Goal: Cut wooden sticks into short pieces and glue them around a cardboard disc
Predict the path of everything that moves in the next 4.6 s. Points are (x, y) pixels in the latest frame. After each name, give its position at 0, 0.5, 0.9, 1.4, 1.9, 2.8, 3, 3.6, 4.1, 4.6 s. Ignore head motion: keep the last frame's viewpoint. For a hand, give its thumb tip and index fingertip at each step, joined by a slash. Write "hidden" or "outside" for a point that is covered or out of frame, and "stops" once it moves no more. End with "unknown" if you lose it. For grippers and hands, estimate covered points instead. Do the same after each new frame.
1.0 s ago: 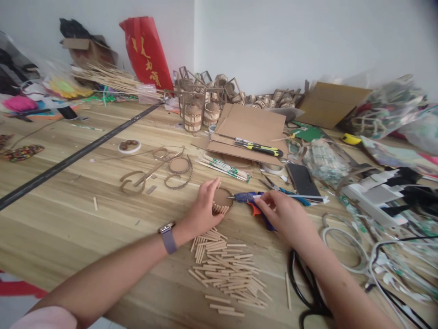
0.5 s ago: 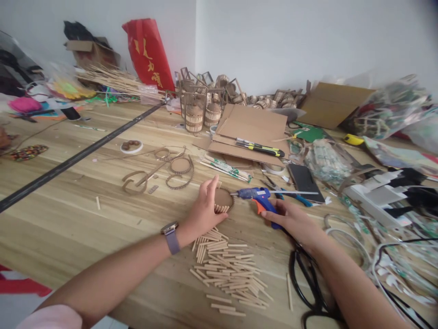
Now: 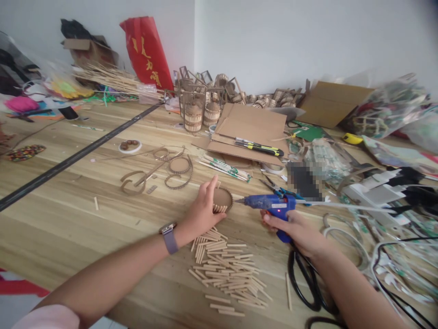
blue hot glue gun: (273, 207) (263, 216) (262, 217) (261, 217) (261, 216) (265, 205) (257, 202) stops
short wooden stick: hidden hidden hidden hidden hidden hidden hidden hidden (242, 221) (231, 216)
right hand: (262, 216)/(265, 221) (253, 221)/(248, 221) (253, 222)/(247, 222) (252, 222)/(249, 224) (251, 222)/(249, 224) (256, 205)/(257, 220) (256, 202)/(256, 213) (235, 246)/(235, 255) (246, 222)/(243, 223) (236, 216)/(232, 219)

